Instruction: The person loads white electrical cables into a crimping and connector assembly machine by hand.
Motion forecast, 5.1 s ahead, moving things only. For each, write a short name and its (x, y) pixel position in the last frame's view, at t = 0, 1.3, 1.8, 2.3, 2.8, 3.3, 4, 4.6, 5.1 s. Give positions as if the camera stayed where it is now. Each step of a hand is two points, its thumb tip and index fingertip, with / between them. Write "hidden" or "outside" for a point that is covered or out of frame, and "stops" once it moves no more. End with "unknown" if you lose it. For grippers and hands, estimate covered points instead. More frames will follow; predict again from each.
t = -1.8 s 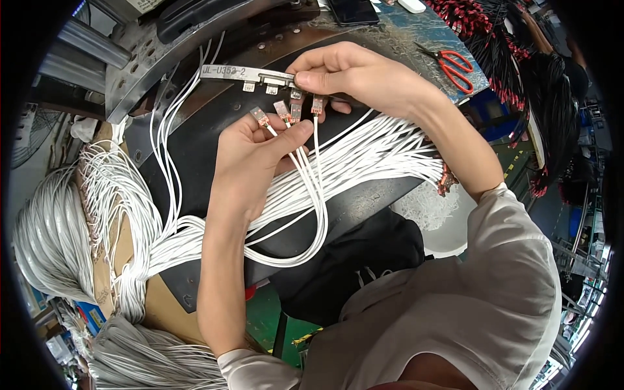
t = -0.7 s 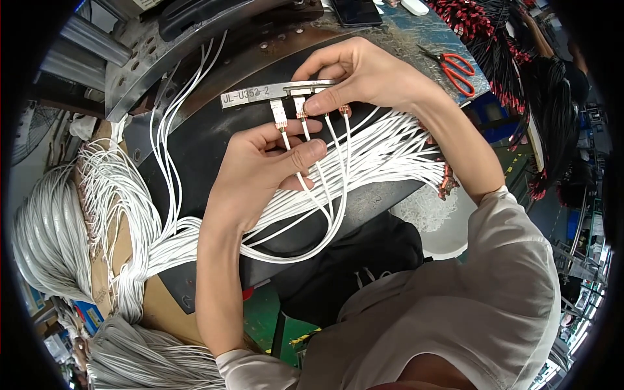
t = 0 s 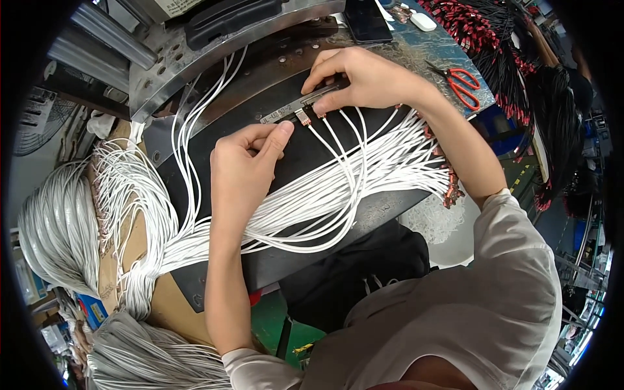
metal connector jig bar: (302, 102) (312, 101) (307, 102) (249, 25) hidden hidden hidden hidden hidden
metal connector jig bar: hidden (282, 68) (308, 57) (308, 57) (308, 57) (308, 57) (308, 57) hidden hidden
bunch of four white USB cables: (181, 141) (153, 162) hidden hidden hidden hidden hidden hidden hidden
bunch of four white USB cables: (351, 175) (349, 166) (344, 149) (275, 92) (260, 105) stops
left hand: (288, 128)/(283, 139) (101, 198)/(108, 192) (372, 178)/(346, 144) (309, 72)/(287, 77) (266, 57)/(249, 66) (293, 359)/(329, 314) (261, 263)/(268, 252) (289, 236)/(278, 224) (333, 267)/(327, 260)
right hand: (322, 107)/(311, 89) (336, 48)/(334, 39) (359, 82)/(354, 75) (271, 11)/(264, 6) (257, 7)/outside (417, 290)/(386, 283) (414, 179)/(375, 184) (340, 293)/(333, 277) (351, 290)/(347, 277)

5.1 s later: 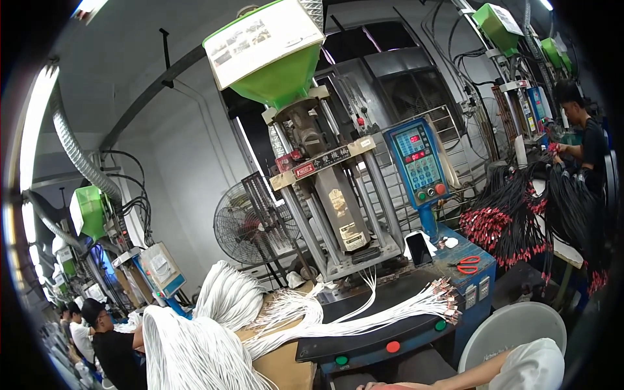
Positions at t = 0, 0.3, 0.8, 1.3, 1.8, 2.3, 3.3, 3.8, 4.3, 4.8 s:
left hand: outside outside outside outside/(379, 389) outside (380, 387)/(379, 386) outside outside (380, 384)/(375, 381) (371, 306)/(369, 306)
right hand: outside outside/(417, 388) outside outside outside (407, 382)/(404, 379) outside (417, 382)/(419, 373) outside outside

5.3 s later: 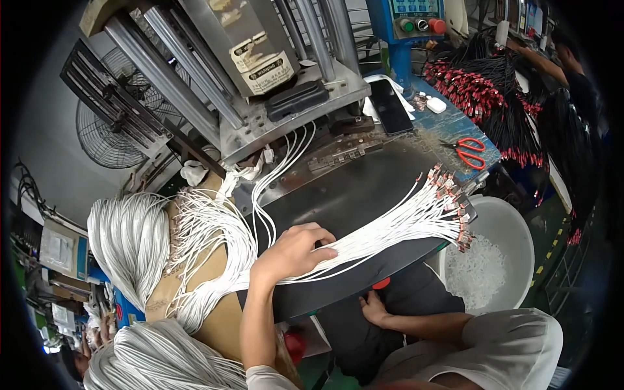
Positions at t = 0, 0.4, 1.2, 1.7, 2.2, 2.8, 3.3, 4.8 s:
metal connector jig bar: (343, 156) (343, 156) (343, 156) (343, 156) (338, 157) (342, 161) (339, 166) (357, 176)
bunch of four white USB cables: hidden (343, 231) (331, 192) (391, 196) (360, 241) (362, 239) (363, 239) (385, 221)
left hand: (331, 245)/(327, 238) (332, 236)/(332, 230) (301, 211)/(298, 206) (402, 167)/(411, 170) (355, 194)/(362, 193) (363, 196)/(362, 196) (355, 193)/(359, 195) (311, 159)/(311, 147)
right hand: (358, 298)/(365, 289) (365, 328)/(360, 312) (370, 193)/(365, 183) (392, 114)/(382, 133) (351, 163)/(355, 145) (351, 163)/(352, 174) (352, 167)/(351, 174) (327, 116)/(321, 105)

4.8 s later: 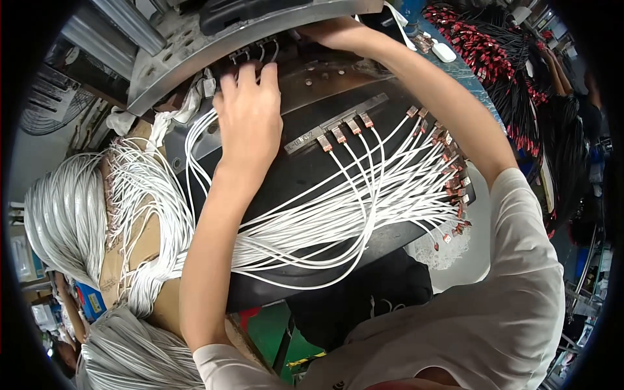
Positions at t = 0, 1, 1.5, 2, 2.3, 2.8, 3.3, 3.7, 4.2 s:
metal connector jig bar: hidden (282, 98) (303, 90) stops
metal connector jig bar: (337, 123) (337, 123) (337, 123) (300, 84) hidden hidden hidden hidden hidden
bunch of four white USB cables: (210, 119) (248, 207) hidden hidden hidden hidden hidden hidden hidden
bunch of four white USB cables: (369, 190) (369, 190) (369, 190) (332, 145) (280, 128) (285, 139) (209, 144) stops
left hand: (270, 95)/(272, 77) (291, 231)/(285, 232) (217, 193)/(201, 171) (373, 157)/(345, 155) (295, 78)/(277, 84) (298, 80)/(269, 80) (294, 314)/(307, 303) (275, 297)/(270, 290) (315, 318)/(319, 310)
right hand: (299, 39)/(292, 24) (322, 86)/(326, 75) (385, 99)/(381, 93) (322, 68)/(312, 67) (285, 19)/(278, 2) (289, 30)/(281, 23) (412, 276)/(397, 274) (423, 236)/(399, 234) (393, 267)/(373, 265)

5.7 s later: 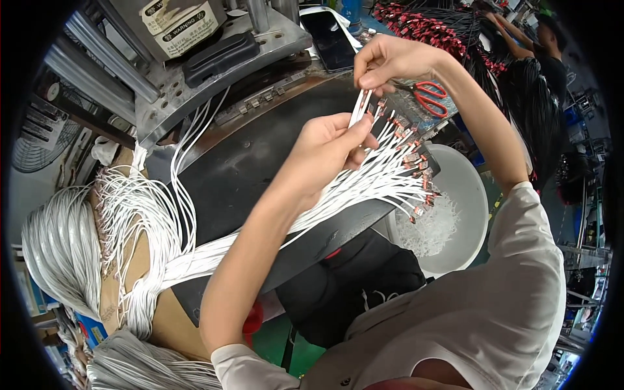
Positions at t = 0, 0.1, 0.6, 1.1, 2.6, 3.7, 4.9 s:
metal connector jig bar: (263, 98) (263, 98) (261, 100) (278, 105) (278, 126) (282, 126) (294, 117)
bunch of four white USB cables: (182, 151) (182, 151) (182, 151) (182, 151) (182, 151) (182, 151) (222, 151)
bunch of four white USB cables: (353, 122) (358, 126) (299, 202) (300, 204) (316, 209) (324, 207) (327, 175)
left hand: (370, 127)/(378, 139) (372, 121)/(381, 133) (298, 153)/(304, 146) (301, 154)/(298, 150) (289, 151)/(297, 157) (308, 163)/(312, 177) (248, 144)/(243, 150)
right hand: (361, 80)/(359, 87) (353, 92)/(352, 98) (285, 96)/(283, 75) (287, 109)/(288, 120) (297, 146)/(290, 134) (304, 147)/(288, 128) (264, 54)/(262, 42)

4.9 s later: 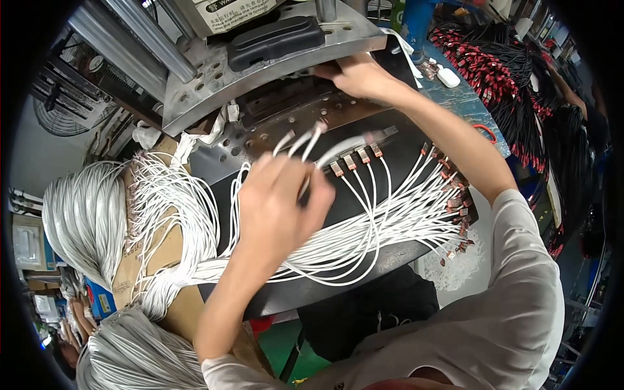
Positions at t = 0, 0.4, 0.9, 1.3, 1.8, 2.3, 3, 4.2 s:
metal connector jig bar: (356, 146) (356, 146) (342, 154) hidden hidden hidden hidden hidden
bunch of four white USB cables: (372, 205) (372, 205) (374, 203) (307, 137) (300, 154) (297, 149) stops
left hand: (303, 167)/(297, 171) (255, 181)/(239, 162) (400, 212)/(375, 188) (324, 115)/(313, 118) (308, 105)/(294, 106) (323, 350)/(338, 322) (284, 310)/(279, 301) (177, 216)/(103, 168)
right hand: (325, 68)/(323, 55) (353, 106)/(350, 96) (375, 148)/(366, 142) (305, 52)/(294, 47) (308, 39)/(298, 37) (419, 326)/(402, 321) (431, 253)/(404, 251) (554, 369)/(531, 353)

